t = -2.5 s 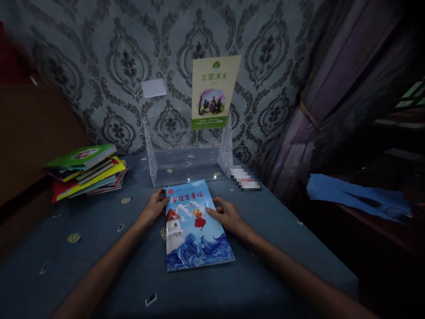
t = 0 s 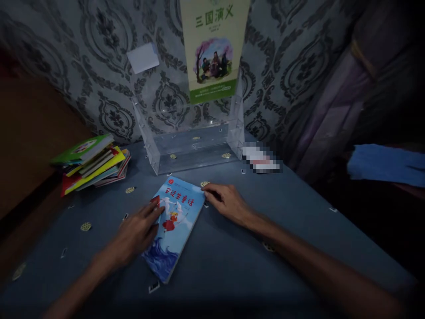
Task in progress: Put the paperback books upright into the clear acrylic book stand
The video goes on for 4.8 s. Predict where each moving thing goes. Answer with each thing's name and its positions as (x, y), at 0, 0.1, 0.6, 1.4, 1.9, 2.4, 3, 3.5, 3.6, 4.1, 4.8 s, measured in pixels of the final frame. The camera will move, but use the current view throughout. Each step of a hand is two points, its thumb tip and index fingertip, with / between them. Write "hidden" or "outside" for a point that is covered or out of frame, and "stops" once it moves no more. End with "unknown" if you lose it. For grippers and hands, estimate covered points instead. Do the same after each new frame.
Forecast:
blue fairy tale paperback: (170, 223) (173, 221) (180, 205) (179, 205) (177, 205) (181, 207) (180, 206) (177, 206) stops
left hand: (156, 223)/(166, 207) (162, 227)/(168, 208) (186, 217)/(187, 197) (191, 235)/(196, 227) (189, 239)/(195, 226) (177, 217)/(182, 201) (181, 184)/(182, 176) (197, 248)/(214, 236) (196, 256)/(215, 244) (163, 188)/(166, 178) (158, 197)/(160, 186)
right hand: (205, 193)/(198, 192) (203, 188)/(197, 188) (199, 180)/(190, 177) (217, 222)/(203, 217) (206, 252)/(195, 243) (187, 185)/(185, 177) (190, 179)/(186, 170) (189, 181)/(187, 169) (188, 185)/(187, 171) (190, 252)/(177, 230) (188, 255)/(176, 231)

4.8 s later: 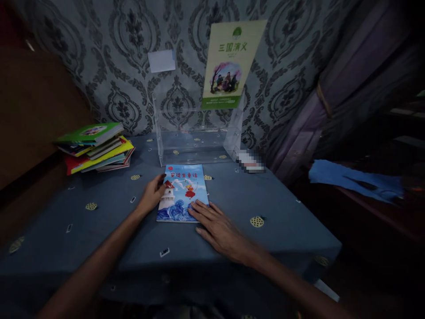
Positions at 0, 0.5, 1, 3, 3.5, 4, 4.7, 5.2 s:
blue fairy tale paperback: (183, 192) (186, 193) (187, 190) (199, 175) (186, 197) (186, 197) (187, 199) (194, 209)
left hand: (167, 184)/(168, 176) (170, 184)/(171, 182) (167, 181)/(167, 177) (179, 164)/(178, 161) (182, 172)/(183, 170) (216, 198)/(209, 190) (209, 192)/(203, 188) (191, 189)/(187, 192)
right hand: (196, 230)/(185, 212) (199, 227)/(189, 213) (201, 192)/(203, 178) (217, 166)/(209, 168) (217, 183)/(219, 187) (230, 181)/(228, 177) (218, 191)/(212, 185) (202, 235)/(195, 218)

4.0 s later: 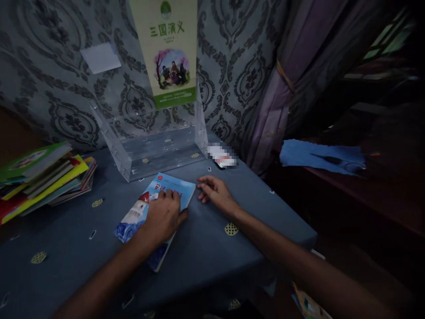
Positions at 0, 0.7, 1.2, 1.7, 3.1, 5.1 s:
blue fairy tale paperback: (154, 215) (155, 217) (158, 233) (174, 205) (157, 2) (164, 57)
left hand: (185, 210)/(178, 201) (176, 205)/(172, 199) (152, 209)/(152, 211) (149, 203)/(160, 189) outside/(134, 6) unknown
right hand: (199, 186)/(197, 181) (184, 203)/(179, 196) (163, 268)/(158, 245) (199, 180)/(199, 167) (186, 4)/outside unknown

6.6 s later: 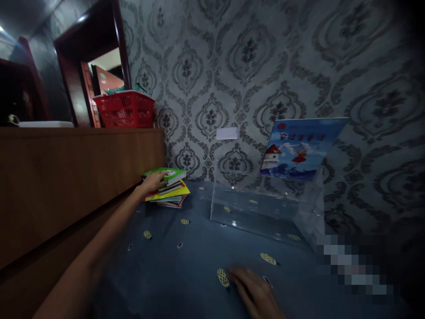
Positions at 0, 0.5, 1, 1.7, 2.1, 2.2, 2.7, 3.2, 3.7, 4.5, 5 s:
bright green paperback: (166, 175) (166, 175) (166, 173) (196, 247) (241, 282) (240, 283) (238, 299) (233, 292) (232, 272) (232, 278) (230, 279)
left hand: (167, 182)/(169, 176) (166, 183)/(172, 180) (167, 177)/(172, 173) (176, 268)/(188, 268) (206, 289)/(234, 291) (215, 266)/(229, 264) (220, 245)/(222, 234) (224, 243)/(226, 233) outside (225, 248)/(227, 239) (220, 235)/(223, 229)

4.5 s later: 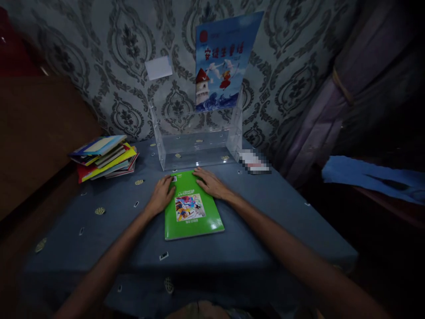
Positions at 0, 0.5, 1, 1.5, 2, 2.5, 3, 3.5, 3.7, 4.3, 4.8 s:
bright green paperback: (189, 203) (188, 203) (189, 203) (189, 202) (188, 194) (188, 196) (171, 205) (172, 204) (172, 203) (170, 206) (169, 200)
left hand: (175, 188)/(176, 180) (171, 180)/(173, 174) (169, 182)/(172, 177) (186, 239)/(180, 205) (180, 225)/(180, 200) (210, 179)/(197, 176) (196, 202)/(193, 196) (196, 196)/(190, 200) (195, 193)/(189, 199) (172, 215)/(176, 201) (174, 230)/(176, 204)
right hand: (196, 181)/(191, 174) (196, 181)/(191, 174) (210, 216)/(200, 204) (213, 232)/(205, 217) (206, 226)/(201, 211) (213, 171)/(207, 167) (213, 176)/(207, 171) (210, 179)/(203, 174) (210, 179)/(203, 174) (202, 190)/(196, 188) (191, 179)/(184, 176)

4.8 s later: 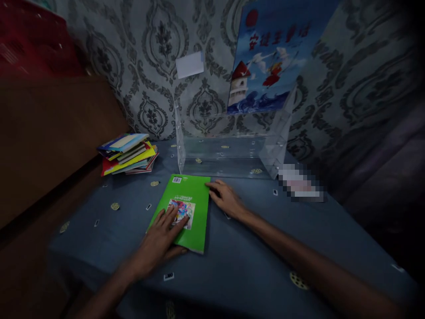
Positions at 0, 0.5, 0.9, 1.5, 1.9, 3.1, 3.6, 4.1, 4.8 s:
bright green paperback: (181, 210) (183, 203) (183, 205) (184, 206) (183, 206) (188, 215) (201, 197) (204, 228) (203, 226)
left hand: (182, 246)/(188, 217) (186, 238)/(190, 220) (185, 233)/(190, 221) (176, 216)/(182, 205) (174, 190)/(171, 179) unknown
right hand: (210, 191)/(202, 185) (205, 203)/(196, 199) (207, 218)/(195, 218) (197, 235)/(192, 217) (191, 190)/(196, 177) (204, 218)/(216, 196) (232, 202)/(228, 192) (224, 231)/(206, 224) (235, 199)/(225, 190)

